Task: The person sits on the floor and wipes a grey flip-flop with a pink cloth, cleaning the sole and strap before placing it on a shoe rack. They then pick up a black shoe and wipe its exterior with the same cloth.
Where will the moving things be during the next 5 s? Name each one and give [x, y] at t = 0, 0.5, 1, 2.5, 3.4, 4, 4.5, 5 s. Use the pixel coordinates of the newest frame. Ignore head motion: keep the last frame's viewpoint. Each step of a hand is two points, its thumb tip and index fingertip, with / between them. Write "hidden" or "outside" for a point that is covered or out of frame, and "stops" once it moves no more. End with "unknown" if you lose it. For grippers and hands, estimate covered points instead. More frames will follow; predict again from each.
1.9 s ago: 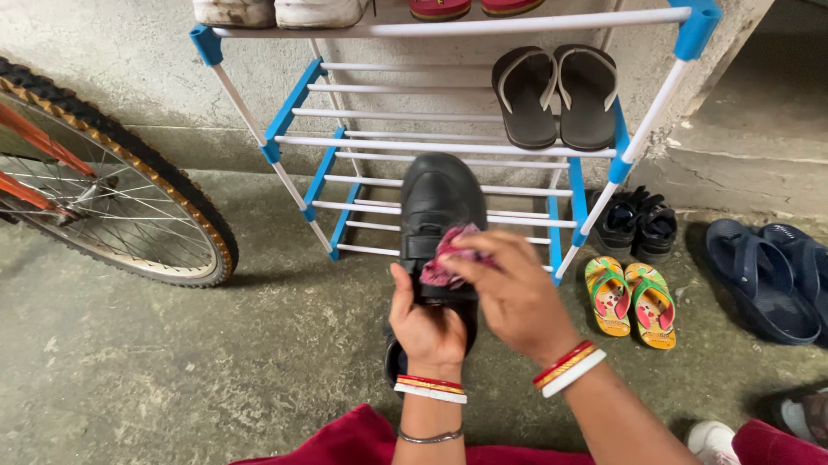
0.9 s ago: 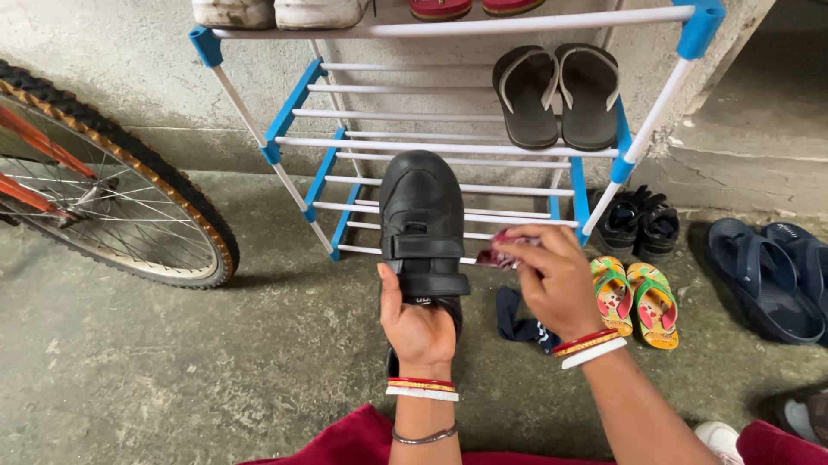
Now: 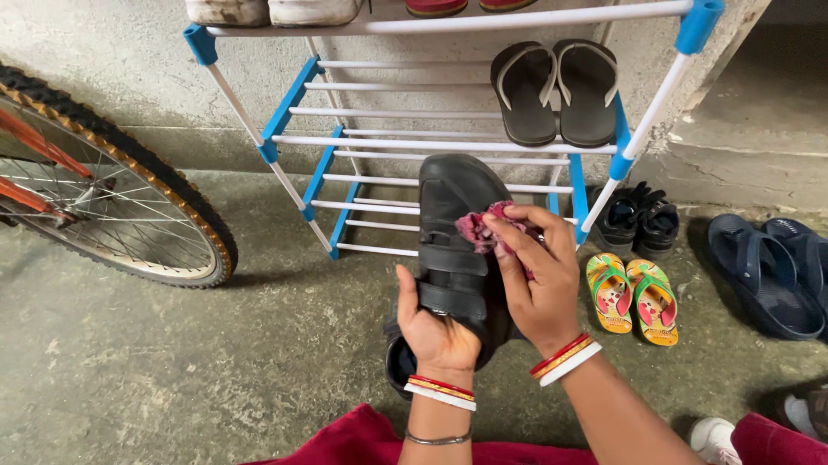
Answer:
black velcro-strap shoe: [458, 242] [408, 251] [412, 253] [464, 251] [419, 249] [454, 247] [436, 246] [396, 259]
pink cloth: [488, 229] [460, 264] [453, 297] [493, 242] [484, 268] [491, 249] [523, 230] [461, 306]
left hand: [393, 269]/[438, 239] [349, 284]/[385, 243] [360, 281]/[399, 246] [418, 269]/[449, 245] [369, 271]/[401, 240] [403, 262]/[437, 236] [387, 266]/[415, 237] [345, 285]/[375, 246]
right hand: [504, 245]/[494, 220] [490, 277]/[466, 262] [475, 305]/[451, 296] [518, 251]/[494, 236] [496, 280]/[473, 273] [499, 266]/[480, 253] [532, 248]/[518, 234] [486, 306]/[468, 305]

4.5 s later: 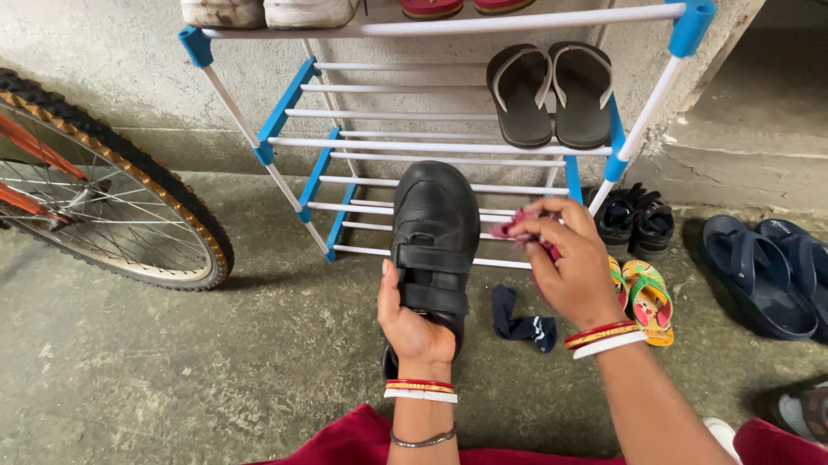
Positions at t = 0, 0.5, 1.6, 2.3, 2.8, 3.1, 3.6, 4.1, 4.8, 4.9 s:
black velcro-strap shoe: [433, 245] [394, 259] [420, 255] [430, 255] [412, 251] [431, 241] [434, 256] [381, 264] [386, 257] [409, 249]
pink cloth: [520, 229] [459, 305] [454, 252] [462, 247] [468, 298] [446, 284] [510, 252] [448, 307] [449, 297] [451, 265]
left hand: [384, 265]/[413, 237] [342, 285]/[373, 246] [365, 279]/[403, 245] [377, 279]/[419, 249] [357, 280]/[396, 247] [380, 275]/[421, 248] [371, 275]/[413, 240] [330, 293]/[357, 252] [333, 289]/[365, 248] [350, 283]/[387, 244]
right hand: [529, 247]/[515, 233] [484, 305]/[466, 305] [473, 281]/[453, 253] [453, 278]/[457, 243] [480, 306]/[460, 296] [462, 300]/[430, 285] [509, 245]/[506, 215] [475, 310]/[451, 304] [477, 305]/[448, 290] [471, 292]/[451, 262]

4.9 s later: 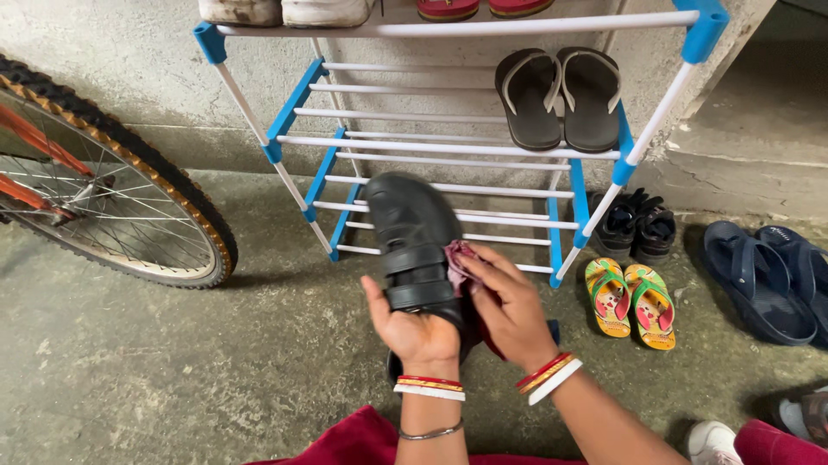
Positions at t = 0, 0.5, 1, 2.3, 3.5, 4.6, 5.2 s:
black velcro-strap shoe: [418, 248] [378, 263] [399, 251] [416, 254] [462, 281] [438, 266] [450, 257]
pink cloth: [461, 265] [462, 311] [471, 309] [473, 257] [486, 256] [466, 268] [443, 296]
left hand: [358, 281]/[395, 243] [330, 296]/[348, 257] [355, 276]/[379, 242] [435, 264]/[450, 269] [416, 265]/[451, 253] [412, 270]/[425, 263] [395, 267]/[422, 268]
right hand: [479, 291]/[461, 261] [468, 328]/[457, 305] [457, 322]/[459, 281] [482, 278]/[465, 256] [497, 283]/[477, 258] [485, 285]/[466, 262] [463, 319]/[439, 301]

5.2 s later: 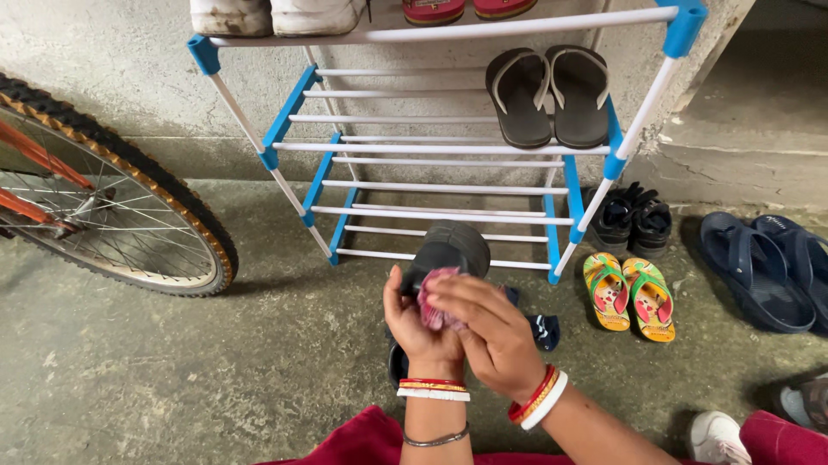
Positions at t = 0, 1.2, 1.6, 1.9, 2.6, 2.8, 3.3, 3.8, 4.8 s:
black velcro-strap shoe: [446, 258] [426, 275] [443, 280] [437, 276] [451, 273] [441, 287] [424, 263] [432, 264] [447, 260]
pink cloth: [440, 297] [488, 287] [476, 284] [490, 289] [509, 242] [465, 261] [478, 254] [526, 236] [490, 276]
left hand: [392, 270]/[419, 270] [372, 275]/[399, 253] [404, 277]/[426, 261] [389, 273]/[413, 255] [406, 265]/[429, 253] [437, 270]/[452, 258] [477, 275]/[471, 266] [488, 281]/[471, 297] [448, 286]/[442, 263]
right hand: [460, 320]/[436, 302] [503, 301]/[491, 280] [491, 305]/[484, 282] [502, 301]/[495, 282] [524, 262]/[516, 237] [489, 280]/[463, 263] [513, 273]/[478, 251] [556, 258]/[522, 227] [501, 297]/[489, 278]

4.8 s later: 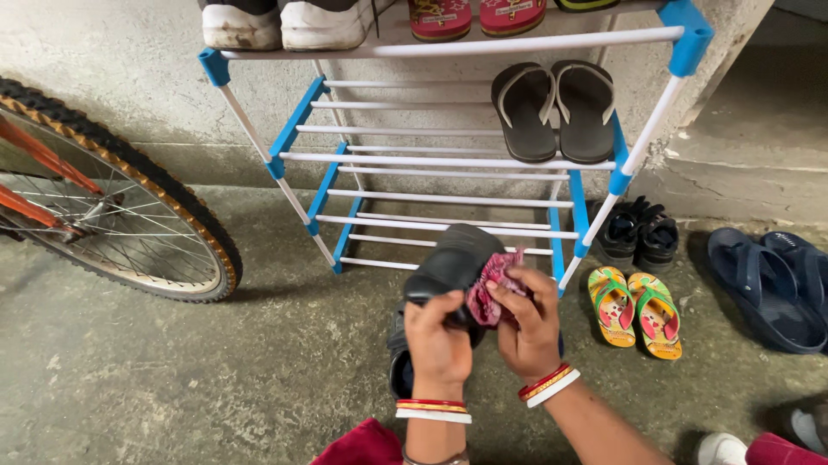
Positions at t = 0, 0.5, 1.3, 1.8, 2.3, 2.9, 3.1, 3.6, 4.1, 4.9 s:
black velcro-strap shoe: [450, 269] [444, 273] [448, 278] [443, 268] [428, 275] [440, 262] [435, 292] [420, 285] [447, 272] [438, 265]
pink cloth: [493, 285] [485, 276] [494, 290] [479, 301] [504, 300] [512, 281] [467, 287] [480, 264] [556, 252] [506, 271]
left hand: [451, 295]/[445, 272] [438, 292]/[431, 277] [429, 296]/[426, 274] [425, 291]/[425, 277] [395, 290]/[400, 264] [427, 277]/[431, 267] [433, 279]/[462, 268] [481, 294]/[485, 287] [505, 310]/[508, 311] [426, 278]/[434, 267]
right hand: [504, 307]/[492, 288] [511, 296]/[502, 268] [503, 307]/[498, 279] [491, 315]/[489, 295] [510, 307]/[510, 287] [517, 296]/[516, 273] [488, 309]/[466, 285] [509, 283]/[481, 261] [567, 241]/[562, 226] [498, 289]/[489, 286]

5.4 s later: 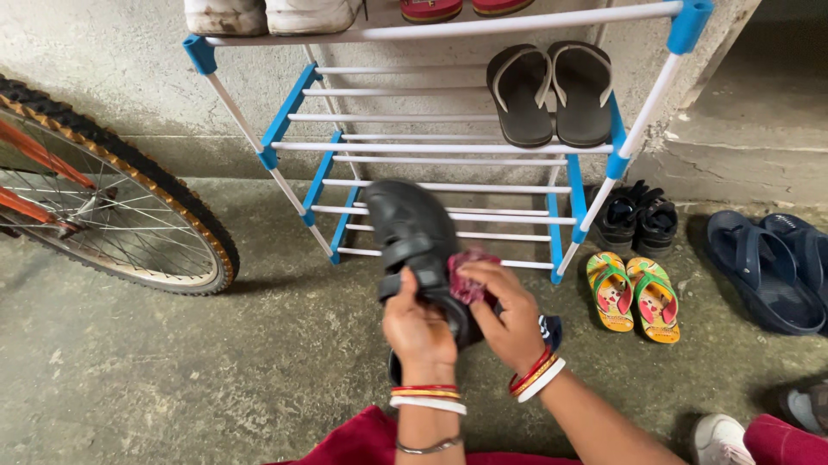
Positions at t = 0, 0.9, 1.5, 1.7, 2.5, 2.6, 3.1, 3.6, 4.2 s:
black velcro-strap shoe: [420, 252] [434, 241] [455, 247] [465, 264] [489, 273] [487, 278] [489, 277] [494, 267] [455, 252]
pink cloth: [470, 274] [511, 240] [517, 241] [502, 249] [521, 262] [510, 268] [506, 264] [529, 245] [474, 279]
left hand: [403, 273]/[414, 260] [451, 274]/[450, 256] [466, 287]/[463, 269] [482, 306]/[478, 308] [489, 308]/[478, 303] [479, 302]/[468, 302] [470, 293]/[476, 287] [463, 275]/[479, 263] [438, 281]/[448, 262]
right hand: [478, 302]/[463, 275] [521, 264]/[507, 236] [531, 255]/[516, 227] [494, 268]/[500, 232] [524, 273]/[522, 252] [512, 279]/[512, 259] [499, 285]/[495, 265] [531, 258]/[527, 234] [500, 305]/[465, 292]

